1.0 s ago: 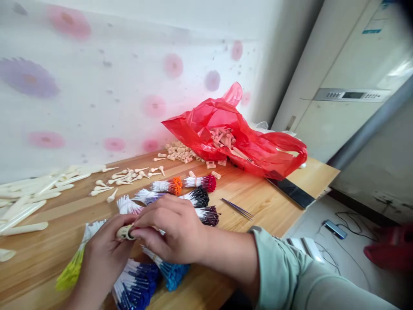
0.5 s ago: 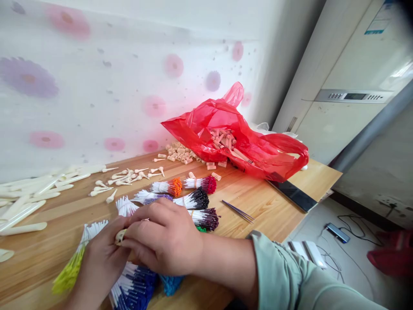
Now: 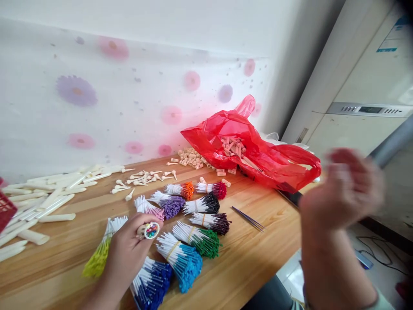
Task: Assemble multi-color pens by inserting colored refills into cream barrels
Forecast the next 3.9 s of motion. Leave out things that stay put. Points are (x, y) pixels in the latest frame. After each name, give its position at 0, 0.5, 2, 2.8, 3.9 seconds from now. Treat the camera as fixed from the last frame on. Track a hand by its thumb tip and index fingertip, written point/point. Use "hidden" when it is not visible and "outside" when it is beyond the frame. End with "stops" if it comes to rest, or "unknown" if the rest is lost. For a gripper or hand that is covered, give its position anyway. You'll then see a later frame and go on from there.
cream pen barrel with colored refills: (148, 231) (151, 233) (140, 230) (110, 230) (144, 227)
left hand: (158, 225)/(157, 227) (154, 228)/(159, 225) (153, 221)/(150, 234) (138, 220)/(137, 235) (148, 227)/(145, 235)
right hand: (287, 172)/(271, 159) (158, 233)/(152, 239) (184, 219)/(173, 216) (228, 188)/(227, 186) (216, 179)/(213, 176)

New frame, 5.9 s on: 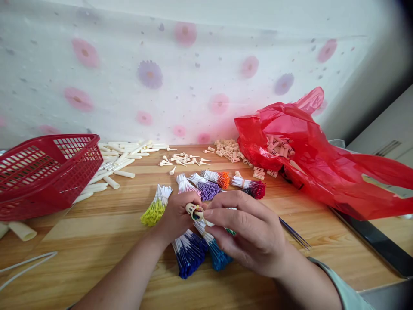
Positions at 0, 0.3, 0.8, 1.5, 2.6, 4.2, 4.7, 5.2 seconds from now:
cream pen barrel with colored refills: (194, 211) (193, 210) (202, 202) (206, 195) (203, 201) hidden hidden hidden
cream pen end cap with stem: (207, 221) (204, 220) (209, 198) (209, 184) (207, 184) hidden hidden hidden
left hand: (203, 206)/(196, 216) (203, 208)/(202, 216) (203, 205)/(206, 207) (206, 200)/(211, 215) (202, 195)/(208, 215) (152, 174)/(161, 179) (150, 176)/(150, 178) (115, 173)/(113, 167)
right hand: (212, 228)/(202, 222) (207, 227)/(198, 220) (214, 197)/(208, 195) (216, 184)/(209, 178) (209, 196)/(202, 175) (215, 172)/(214, 173) (176, 167)/(176, 163) (117, 181)/(117, 175)

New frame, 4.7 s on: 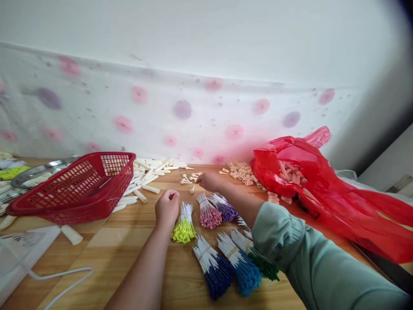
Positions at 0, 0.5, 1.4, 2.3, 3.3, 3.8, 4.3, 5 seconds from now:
cream slotted pen barrel: hidden hidden hidden (244, 237) (238, 230) hidden hidden (192, 190)
left hand: (176, 191)/(176, 193) (154, 187)/(150, 182) (205, 200)/(205, 194) (242, 239)/(242, 235) (238, 233)/(238, 233) (229, 232)/(229, 234) (231, 233)/(228, 234) (190, 196)/(186, 195)
right hand: (198, 184)/(198, 181) (150, 194)/(149, 189) unknown

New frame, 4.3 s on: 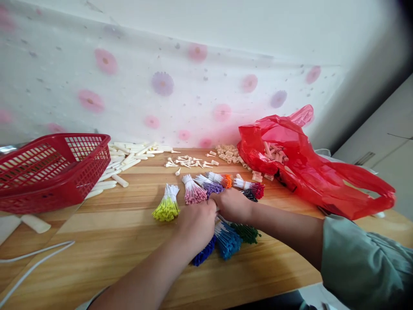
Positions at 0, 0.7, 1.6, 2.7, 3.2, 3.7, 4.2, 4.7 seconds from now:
cream slotted pen barrel: hidden (174, 172) (181, 176) (205, 207) (209, 211) (211, 203) (214, 200) (212, 196)
yellow pen refill: hidden hidden (192, 208) hidden (244, 196) (232, 197) hidden hidden
left hand: (214, 210)/(212, 212) (172, 178)/(169, 178) (183, 189)/(181, 189) (215, 206)/(213, 210) (217, 209)/(216, 213) (217, 208)/(217, 197) (212, 203)/(213, 194) (210, 199)/(210, 191)
right hand: (217, 208)/(214, 205) (183, 176)/(180, 171) (209, 210)/(213, 216) unknown

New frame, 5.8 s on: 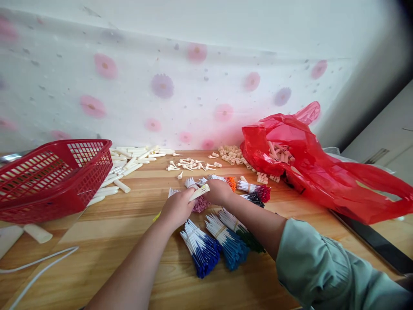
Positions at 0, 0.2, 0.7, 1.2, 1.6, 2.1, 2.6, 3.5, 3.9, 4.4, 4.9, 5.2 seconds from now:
cream slotted pen barrel: (199, 192) (198, 192) (199, 193) (205, 200) (197, 193) (205, 207) (210, 218) (218, 204) (216, 201) (215, 199) (219, 202) (222, 205)
pink pen refill: hidden hidden hidden (217, 208) (220, 200) (271, 197) (252, 218) hidden hidden hidden hidden hidden
left hand: (193, 200)/(199, 193) (193, 198)/(198, 195) (194, 198)/(197, 196) (215, 211)/(213, 214) (215, 203)/(214, 208) (214, 207)/(212, 211) (221, 210)/(219, 220) (218, 207)/(216, 202) (215, 202)/(213, 196) (214, 200)/(212, 196) (211, 203)/(213, 201) (217, 208)/(217, 205)
right hand: (204, 193)/(206, 193) (202, 194)/(206, 191) (215, 196)/(217, 196) (222, 210)/(221, 211) (226, 201)/(221, 198) (270, 201)/(275, 197) (257, 229)/(261, 234) (234, 200)/(232, 204) (231, 197)/(229, 201) (230, 196)/(226, 198) (221, 186)/(223, 189) (220, 187)/(223, 187)

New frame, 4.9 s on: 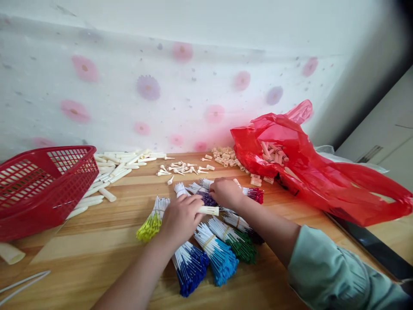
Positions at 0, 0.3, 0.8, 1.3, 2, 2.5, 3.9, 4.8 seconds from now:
cream slotted pen barrel: (208, 210) (212, 213) (206, 210) (189, 204) (198, 224) (201, 222) (212, 210) (223, 203)
purple pen refill: hidden hidden hidden (207, 214) (237, 232) hidden hidden hidden
left hand: (199, 212)/(202, 209) (206, 216)/(207, 212) (210, 213)/(208, 215) (206, 215)/(205, 218) (208, 220)/(209, 224) (211, 225)/(209, 221) (201, 211)/(208, 207) (218, 205)/(216, 203)
right hand: (211, 192)/(213, 195) (210, 193)/(214, 192) (218, 214)/(218, 219) (216, 209)/(210, 205) (247, 249)/(247, 246) (223, 230)/(213, 227) (227, 187)/(227, 188) (237, 181)/(235, 184)

